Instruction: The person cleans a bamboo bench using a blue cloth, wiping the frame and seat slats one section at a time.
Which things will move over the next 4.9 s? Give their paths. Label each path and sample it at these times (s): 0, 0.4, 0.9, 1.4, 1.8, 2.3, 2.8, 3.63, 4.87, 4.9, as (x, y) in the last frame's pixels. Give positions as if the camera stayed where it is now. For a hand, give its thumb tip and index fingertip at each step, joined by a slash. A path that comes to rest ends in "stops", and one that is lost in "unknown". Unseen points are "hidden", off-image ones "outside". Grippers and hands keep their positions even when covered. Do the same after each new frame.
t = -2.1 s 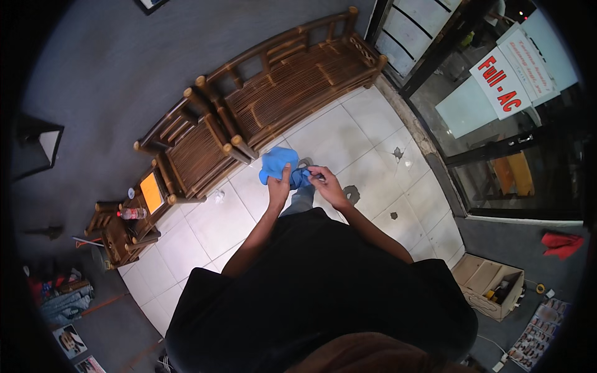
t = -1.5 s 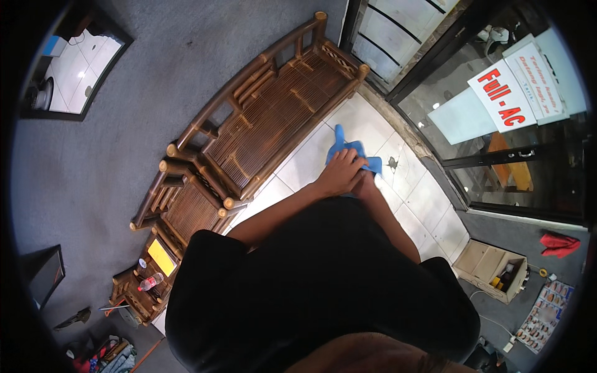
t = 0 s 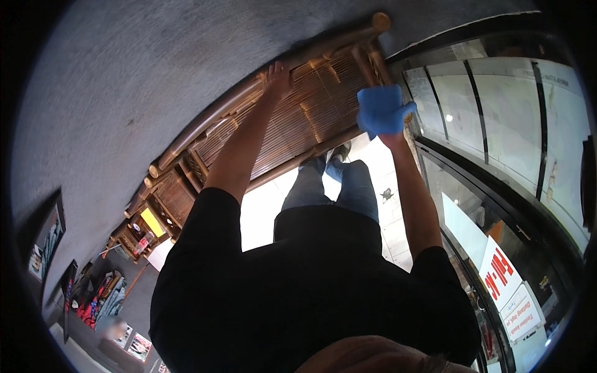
blue cloth: (382, 110) (372, 84) (376, 37) (319, 56) (324, 53) (331, 44) (328, 52) (348, 80) (351, 40) (344, 42)
left hand: (291, 77)/(289, 68) (288, 81)/(300, 69) (284, 86)/(297, 78) (296, 82)/(291, 63) (299, 81)/(290, 63) (285, 81)/(278, 61) (292, 83)/(282, 66) stops
right hand: (396, 108)/(376, 105) (386, 77)/(379, 78) (366, 32)/(370, 29) (301, 67)/(302, 58) (310, 66)/(312, 50) (333, 36)/(339, 29) (303, 60)/(303, 55) (366, 85)/(356, 83) (326, 51)/(332, 43) (318, 55)/(323, 47)

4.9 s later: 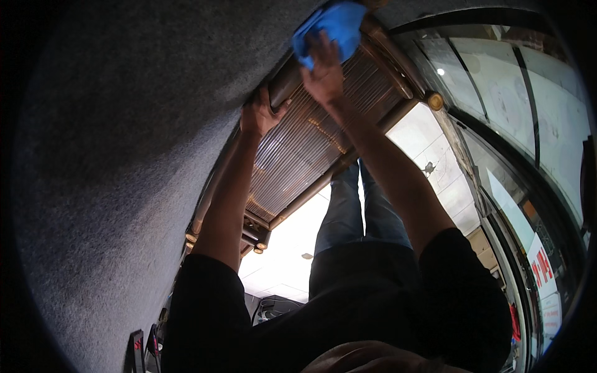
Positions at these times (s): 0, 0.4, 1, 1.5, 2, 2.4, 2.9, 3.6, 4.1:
blue cloth: (330, 31) (311, 74) (334, 22) (300, 56) (337, 28) (313, 118) (336, 62) (302, 101) (363, 62)
left hand: (288, 104)/(265, 85) (298, 101)/(276, 78) (287, 104)/(260, 84) (288, 103)/(266, 84) (289, 101)/(266, 83) (281, 98)/(274, 85) (270, 97)/(262, 85) (280, 89)/(274, 76) (268, 98)/(261, 86)
right hand: (303, 63)/(305, 49) (332, 83)/(331, 74) (313, 49)/(312, 33) (293, 98)/(276, 81) (334, 68)/(317, 47) (317, 118)/(319, 109) (333, 46)/(333, 42) (305, 84)/(301, 79) (367, 58)/(372, 55)

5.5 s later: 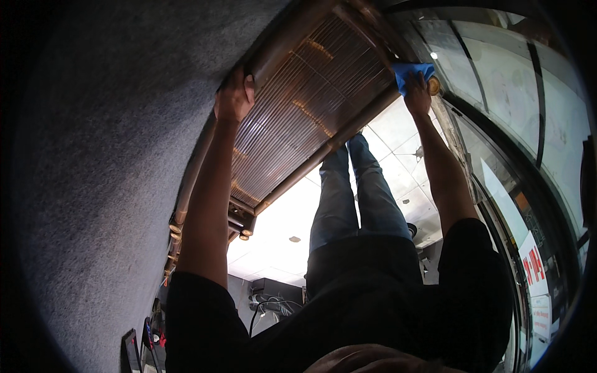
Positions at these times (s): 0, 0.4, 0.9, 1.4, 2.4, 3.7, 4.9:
blue cloth: (411, 75) (317, 43) (371, 85) (361, 4) (313, 32) (316, 30) (303, 68)
left hand: (249, 76)/(242, 64) (250, 74)/(243, 63) (256, 72)/(247, 60) (253, 74)/(245, 64) (243, 112)/(220, 97) (225, 151)/(205, 136) (229, 147)/(208, 130)
right hand: (406, 86)/(405, 75) (335, 36)/(334, 22) (381, 63)/(382, 67) (308, 2)/outside (264, 40)/(261, 24) (296, 26)/(297, 12) (299, 69)/(289, 62)

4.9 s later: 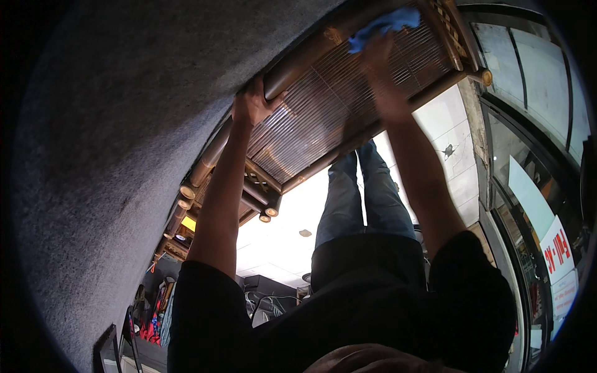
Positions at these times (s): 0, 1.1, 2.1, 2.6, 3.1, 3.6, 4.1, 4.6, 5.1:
blue cloth: (383, 28) (299, 59) (293, 67) (337, 17) (313, 48) (326, 95) (310, 89) (291, 84) (271, 78)
left hand: (285, 95)/(261, 74) (268, 104)/(251, 93) (273, 102)/(258, 79) (269, 104)/(245, 85) (278, 100)/(259, 77) (270, 102)/(248, 80) (273, 101)/(249, 81) (269, 104)/(246, 84) (254, 110)/(242, 90)
right hand: (383, 27)/(369, 21) (261, 104)/(258, 94) (268, 100)/(258, 85) (364, 31)/(353, 9) (297, 78)/(289, 60) (343, 102)/(346, 79) outside outside (252, 120)/(252, 104)

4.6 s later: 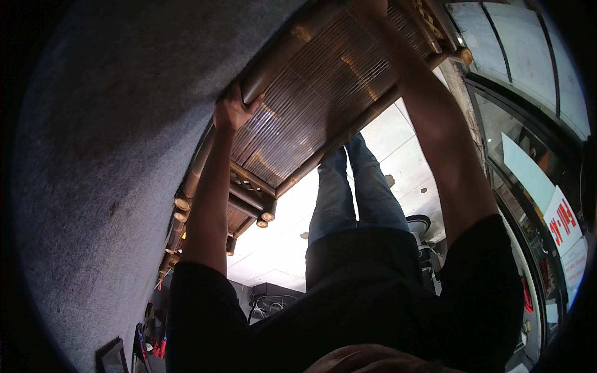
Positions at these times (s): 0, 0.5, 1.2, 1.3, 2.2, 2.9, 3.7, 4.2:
blue cloth: (280, 75) (259, 71) (352, 19) (355, 20) hidden (296, 36) (270, 63) (272, 65)
left hand: (261, 98)/(237, 80) (247, 106)/(235, 86) (266, 95)/(241, 79) (270, 94)/(244, 77) (262, 100)/(238, 81) (267, 98)/(242, 81) (261, 103)/(243, 84) (268, 94)/(250, 78)
right hand: outside (242, 114)/(242, 98) (370, 6)/(364, 4) (360, 13)/(353, 12) outside (316, 53)/(289, 43) (263, 94)/(259, 81) (254, 101)/(253, 73)

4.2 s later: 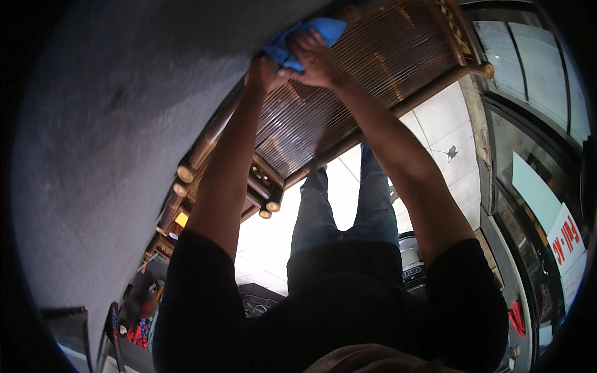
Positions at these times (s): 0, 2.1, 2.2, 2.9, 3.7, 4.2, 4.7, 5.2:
blue cloth: (303, 40) (201, 150) (200, 152) (264, 77) (331, 45) (221, 175) (302, 69) (199, 153)
left hand: (291, 73)/(274, 55) (172, 172)/(175, 175) (172, 174)/(175, 176) (176, 170)/(178, 171) (177, 170)/(179, 171) (174, 174)/(178, 172) (176, 164)/(174, 166) (175, 152)/(169, 155)
right hand: (279, 73)/(282, 45) (198, 169)/(192, 156) (198, 173)/(189, 161) (236, 97)/(238, 83) (319, 38)/(336, 23) (229, 159)/(227, 146) (269, 74)/(267, 57) (194, 178)/(188, 163)

